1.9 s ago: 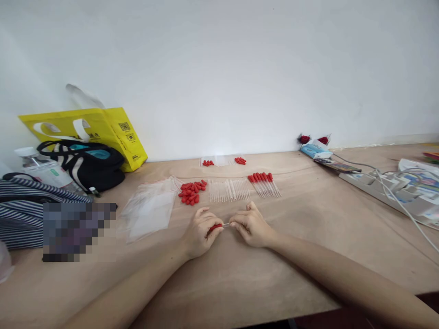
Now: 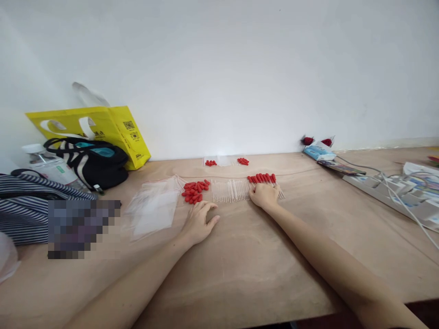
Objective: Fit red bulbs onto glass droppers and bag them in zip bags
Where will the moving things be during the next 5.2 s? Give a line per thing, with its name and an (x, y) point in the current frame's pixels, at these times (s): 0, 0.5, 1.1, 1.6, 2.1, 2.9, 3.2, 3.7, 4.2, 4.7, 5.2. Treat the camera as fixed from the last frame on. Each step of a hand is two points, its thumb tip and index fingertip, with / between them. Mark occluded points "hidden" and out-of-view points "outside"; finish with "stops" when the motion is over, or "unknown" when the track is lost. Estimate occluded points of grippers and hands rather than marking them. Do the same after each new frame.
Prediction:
red rubber bulb: hidden hidden hidden (218, 220) (218, 217) (218, 220) (220, 224) (220, 227) (220, 225) (248, 178) (250, 178)
clear glass dropper tube: hidden (249, 192) (238, 223) (236, 223) (237, 217) (232, 221) (233, 224) (233, 225) (233, 223) (254, 187) hidden
left hand: (216, 217)/(217, 210) (208, 204)/(207, 201) (199, 181)/(198, 183) (222, 223)/(225, 217) (221, 219)/(223, 220) (222, 221)/(224, 223) (225, 225)/(227, 227) (226, 227)/(228, 230) (227, 225)/(228, 227) (216, 214)/(217, 203) (217, 217)/(219, 210)
right hand: (253, 189)/(256, 194) (253, 194)/(254, 195) (248, 220)/(251, 221) (246, 225)/(241, 220) (245, 217)/(245, 219) (241, 226)/(238, 228) (242, 225)/(239, 227) (238, 223)/(238, 229) (237, 222)/(237, 228) (257, 192)/(254, 192) (255, 185)/(257, 188)

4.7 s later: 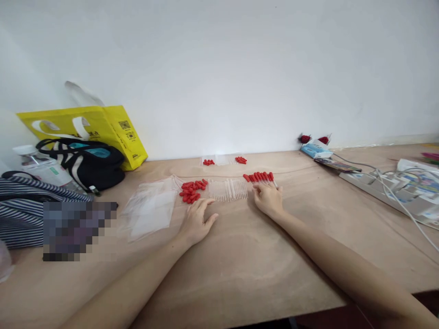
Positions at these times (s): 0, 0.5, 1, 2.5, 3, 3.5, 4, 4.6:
left hand: (214, 214)/(215, 202) (215, 217)/(217, 209) (215, 216)/(216, 210) (208, 174)/(203, 175) (221, 222)/(222, 217) (220, 218)/(223, 218) (220, 217)/(223, 216) (221, 222)/(223, 225)
right hand: (255, 190)/(253, 191) (253, 184)/(255, 187) (253, 184)/(256, 185) (249, 218)/(251, 219) (245, 226)/(240, 216) (244, 217)/(244, 219) (241, 221)/(238, 223) (241, 220)/(234, 222)

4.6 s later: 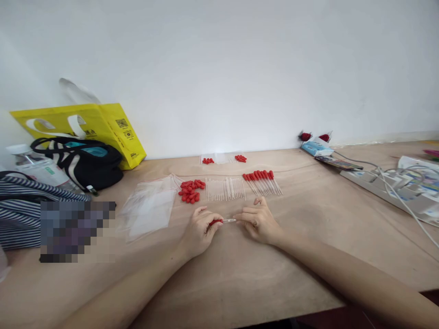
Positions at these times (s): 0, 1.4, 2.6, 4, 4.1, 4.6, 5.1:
red rubber bulb: (216, 221) (218, 215) (244, 176) stops
clear glass dropper tube: (230, 220) (232, 218) (249, 186) stops
left hand: (220, 221)/(223, 225) (220, 220)/(221, 210) (200, 204)/(199, 200) (221, 221)/(222, 213) (222, 219)/(223, 215) (218, 213)/(222, 210) (219, 213)/(219, 214)
right hand: (241, 219)/(234, 222) (238, 220)/(239, 221) (243, 190)/(248, 195) (238, 218)/(236, 209) (236, 215)/(234, 208) (240, 210)/(240, 212) (235, 218)/(235, 221)

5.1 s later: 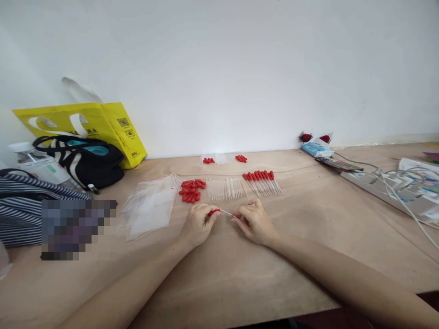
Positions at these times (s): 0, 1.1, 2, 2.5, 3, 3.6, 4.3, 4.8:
red rubber bulb: (213, 212) (218, 224) (216, 222) (218, 210) (243, 176) stops
clear glass dropper tube: (228, 214) (230, 222) (231, 220) (232, 214) (246, 183) stops
red rubber bulb: hidden hidden hidden hidden (195, 198) (195, 198) (206, 198) (221, 220)
left hand: (219, 212)/(219, 213) (224, 223)/(224, 226) (221, 222)/(223, 224) (219, 216)/(219, 205) (202, 203)/(200, 198) (199, 200)/(196, 198) (203, 202)/(202, 202) (217, 223)/(220, 218)
right hand: (235, 218)/(235, 221) (235, 221)/(233, 224) (238, 219)/(239, 225) (240, 214)/(241, 217) (250, 186)/(250, 192) (245, 186)/(247, 189) (247, 189)/(250, 192) (249, 214)/(252, 215)

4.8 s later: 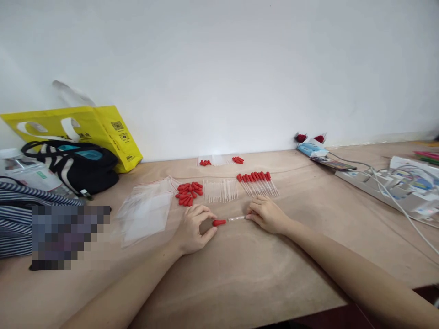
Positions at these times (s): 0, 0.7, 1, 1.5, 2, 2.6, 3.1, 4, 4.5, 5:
red rubber bulb: (219, 223) (218, 216) (219, 216) (213, 217) (216, 223) (217, 227) (227, 193) (239, 179) stops
clear glass dropper tube: (237, 218) (236, 213) (232, 215) (228, 218) (230, 221) (229, 225) (239, 199) (243, 187) hidden hidden
red rubber bulb: hidden hidden hidden hidden hidden hidden hidden (188, 202) (207, 208) (211, 217)
left hand: (215, 227)/(217, 221) (219, 218)/(221, 217) (219, 218)/(223, 215) (218, 217)/(219, 218) (220, 223)/(222, 225) (223, 227)/(224, 228) (214, 214)/(212, 201) (192, 203)/(189, 201) (203, 209)/(202, 210) (212, 219)/(215, 217)
right hand: (247, 216)/(250, 217) (244, 214)/(243, 216) (241, 216)/(241, 219) (235, 223)/(235, 226) (238, 220)/(235, 223) (236, 222)/(233, 226) (245, 204)/(240, 201) (243, 188)/(244, 190) (241, 191)/(243, 195) (248, 192)/(247, 194)

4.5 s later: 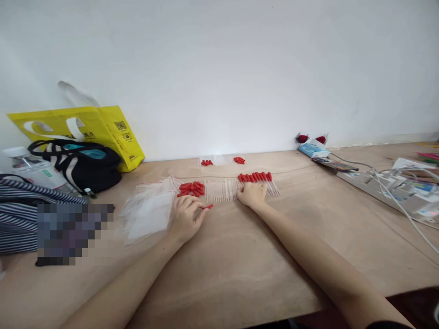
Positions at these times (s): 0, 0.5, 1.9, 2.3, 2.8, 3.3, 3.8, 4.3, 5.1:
red rubber bulb: (209, 207) (212, 216) (216, 213) (216, 213) (213, 215) (214, 221) stops
clear glass dropper tube: hidden hidden (231, 211) (227, 212) (225, 216) (226, 220) stops
left hand: (205, 208)/(204, 209) (214, 218)/(217, 216) (216, 215)/(218, 215) (216, 214)/(218, 216) (218, 215)/(217, 217) (218, 220)/(220, 223) stops
right hand: (243, 191)/(244, 195) (249, 192)/(248, 194) (239, 212)/(233, 209) (236, 216)/(231, 216) (233, 222)/(229, 222) (235, 221)/(229, 222) (233, 221)/(228, 224) (231, 220)/(228, 224) (235, 221)/(234, 224)

